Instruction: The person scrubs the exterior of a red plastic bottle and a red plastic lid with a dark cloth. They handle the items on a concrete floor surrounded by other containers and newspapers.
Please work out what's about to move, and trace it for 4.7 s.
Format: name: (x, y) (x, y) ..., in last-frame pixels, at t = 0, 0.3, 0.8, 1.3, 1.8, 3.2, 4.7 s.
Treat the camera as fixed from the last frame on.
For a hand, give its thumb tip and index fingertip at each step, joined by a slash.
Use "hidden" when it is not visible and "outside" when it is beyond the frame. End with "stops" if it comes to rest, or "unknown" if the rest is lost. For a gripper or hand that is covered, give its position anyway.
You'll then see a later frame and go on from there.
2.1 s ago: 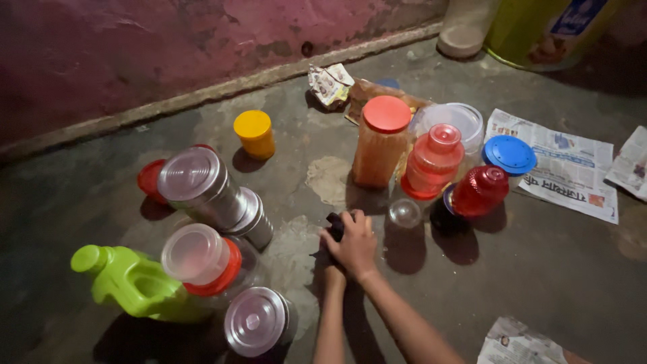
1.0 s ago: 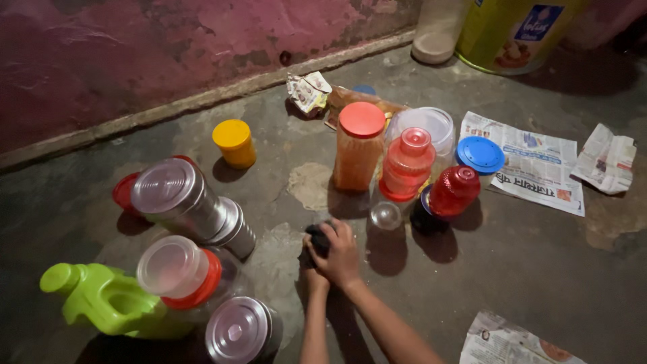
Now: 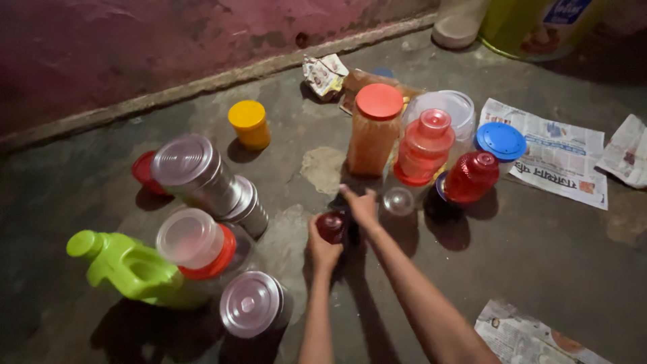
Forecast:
dark red textured plastic jar: (331, 226) (314, 223) (295, 210) (311, 197) (332, 203) (306, 209) (322, 196)
dark cloth: (347, 209) (362, 210) (320, 203) (343, 205) (357, 207) (330, 211) (359, 198)
left hand: (341, 234)/(316, 213) (320, 217)/(297, 205) (302, 198)/(281, 192) (338, 195)/(300, 188) (354, 210)/(321, 177) (305, 190)/(295, 195) (306, 173)/(300, 171)
right hand: (343, 185)/(355, 188) (371, 187)/(365, 192) (313, 209)/(324, 191) (348, 181)/(347, 182) (357, 171)/(347, 173) (322, 205)/(331, 199) (361, 185)/(370, 177)

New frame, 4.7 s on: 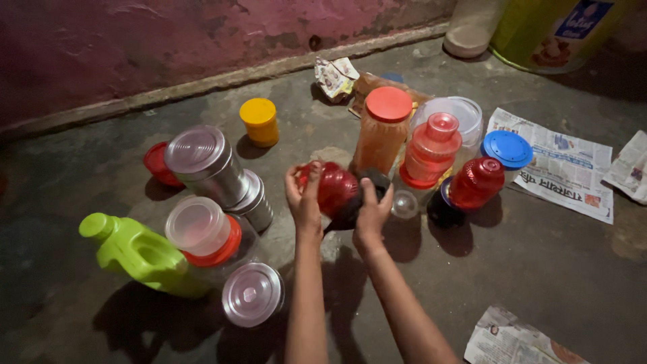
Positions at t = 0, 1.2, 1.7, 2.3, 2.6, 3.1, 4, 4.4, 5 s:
dark red textured plastic jar: (330, 189) (331, 217) (328, 187) (316, 171) (313, 195) (323, 197) (326, 213) (327, 218) (328, 220)
dark cloth: (366, 193) (354, 204) (353, 213) (348, 208) (370, 194) (362, 204) (348, 215) (338, 202) (342, 206)
left hand: (315, 165)/(309, 164) (325, 196)/(318, 186) (289, 192)/(301, 184) (320, 170)/(293, 172) (305, 179)/(281, 173) (337, 182)/(313, 177) (341, 221)/(337, 208) (327, 211)/(324, 206) (328, 211)/(325, 205)
right hand: (369, 180)/(377, 174) (339, 177)/(330, 184) (356, 187)/(330, 183) (331, 205)/(322, 200) (366, 175)/(352, 176) (356, 182)/(344, 185) (340, 225)/(349, 208) (330, 208)/(347, 200) (331, 209)/(349, 212)

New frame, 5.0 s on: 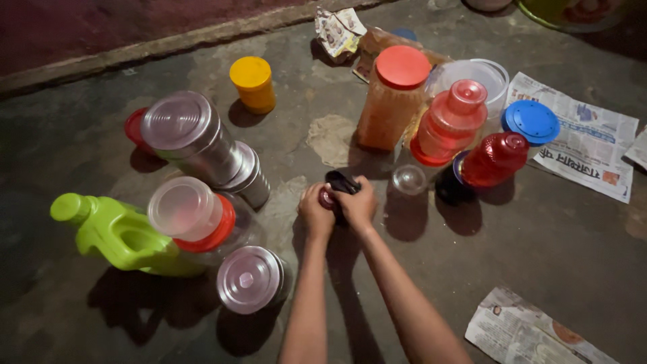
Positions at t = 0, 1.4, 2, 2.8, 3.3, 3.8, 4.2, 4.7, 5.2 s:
dark cloth: (343, 185) (341, 192) (336, 184) (330, 179) (336, 175) (330, 176) (322, 185) stops
left hand: (327, 190)/(325, 184) (327, 191)/(325, 181) (323, 186)/(322, 182) (316, 185)/(317, 187) (323, 192)/(319, 185) (318, 187)/(317, 188) (313, 190)/(313, 185) (311, 192)/(311, 191) (317, 189)/(313, 187)
right hand: (331, 188)/(350, 192) (334, 200)/(338, 185) (327, 193)/(339, 181) (322, 183)/(338, 178) (333, 184)/(343, 175) (326, 185)/(337, 179) (326, 192)/(337, 179) (322, 195)/(334, 180) (318, 192)/(334, 182)

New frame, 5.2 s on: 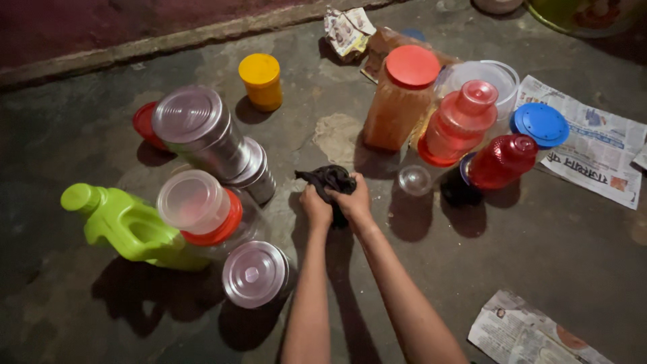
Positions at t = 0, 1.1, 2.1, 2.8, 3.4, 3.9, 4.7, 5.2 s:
dark red textured plastic jar: hidden hidden (334, 194) (314, 177) (302, 165) (335, 173) (392, 136) (341, 159)
dark cloth: (331, 182) (335, 179) (350, 175) (332, 165) (341, 166) (359, 148) (397, 177) (408, 152)
left hand: (325, 187)/(321, 185) (323, 184)/(324, 182) (336, 190)/(327, 180) (308, 145)/(306, 147) (312, 136)/(306, 148) (331, 138)/(317, 140) (352, 111)/(355, 113) (340, 137)/(315, 132)
right hand: (327, 191)/(343, 181) (328, 185)/(347, 177) (344, 175)/(354, 177) (337, 174)/(339, 154) (335, 166)/(347, 150) (359, 150)/(363, 139) (411, 152)/(391, 135) (447, 132)/(440, 113)

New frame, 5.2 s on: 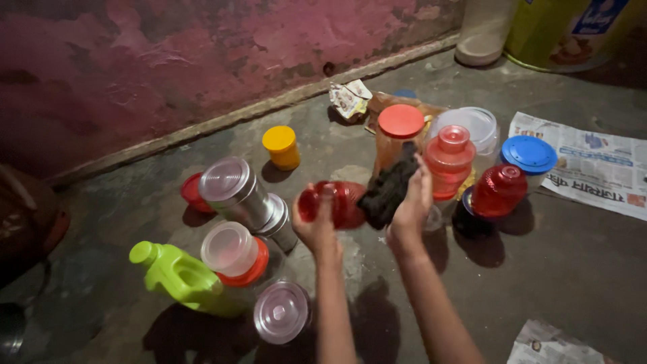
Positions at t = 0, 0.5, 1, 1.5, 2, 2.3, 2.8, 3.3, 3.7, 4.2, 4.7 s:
dark red textured plastic jar: (333, 204) (345, 211) (339, 195) (359, 202) (365, 198) (347, 191) (371, 214) (352, 198) (374, 211) (362, 203) (347, 196)
dark cloth: (388, 191) (375, 186) (371, 194) (394, 172) (369, 161) (371, 180) (362, 182) (380, 211) (403, 226) (391, 209) (365, 211)
left hand: (328, 186)/(310, 185) (322, 199)/(316, 200) (313, 189)/(308, 179) (373, 246)/(359, 185) (387, 227)/(345, 184) (366, 204)/(327, 179) (387, 248)/(364, 197) (365, 228)/(335, 186) (390, 245)/(368, 197) (380, 224)/(341, 188) (359, 207)/(322, 186)
right hand: (415, 171)/(409, 156) (366, 182)/(366, 181) (374, 200)/(381, 185) (401, 173)/(409, 158) (397, 163)/(390, 164) (379, 179)/(381, 179) (388, 167)/(373, 175) (385, 177)/(382, 176) (393, 168)/(377, 179) (371, 176)/(375, 178) (374, 173)/(379, 176)

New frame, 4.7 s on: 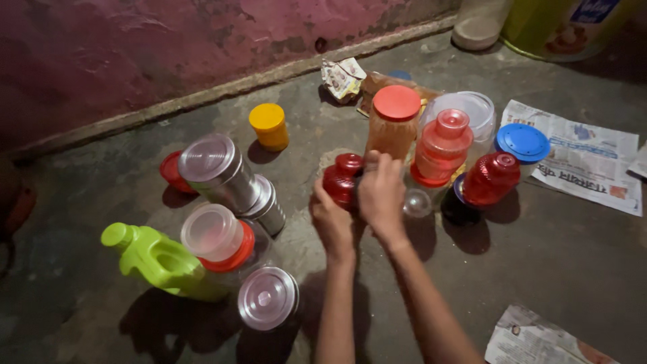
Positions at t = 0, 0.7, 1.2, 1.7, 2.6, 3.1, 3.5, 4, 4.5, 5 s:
dark red textured plastic jar: (343, 181) (335, 190) (362, 200) (360, 213) (352, 207) (335, 176) (307, 183) (352, 201) (343, 183) (324, 182)
dark cloth: (361, 197) (357, 182) (392, 206) (391, 215) (373, 188) (360, 225) (342, 203) (384, 170) (378, 197) (362, 209)
left hand: (355, 192)/(318, 169) (334, 203)/(318, 192) (380, 227)/(349, 200) (365, 213)/(345, 186) (342, 193)/(352, 182) (358, 179)/(313, 170) (328, 177)/(285, 171) (359, 198)/(332, 171) (352, 174)/(316, 161) (334, 170)/(294, 178)
right hand: (373, 158)/(377, 161) (347, 176)/(367, 186) (390, 148)/(360, 180) (358, 178)/(361, 181) (378, 162)/(361, 169) (369, 190)/(352, 189) (364, 181)/(352, 178) (400, 149)/(387, 152) (395, 171)/(386, 170) (378, 178)/(371, 186)

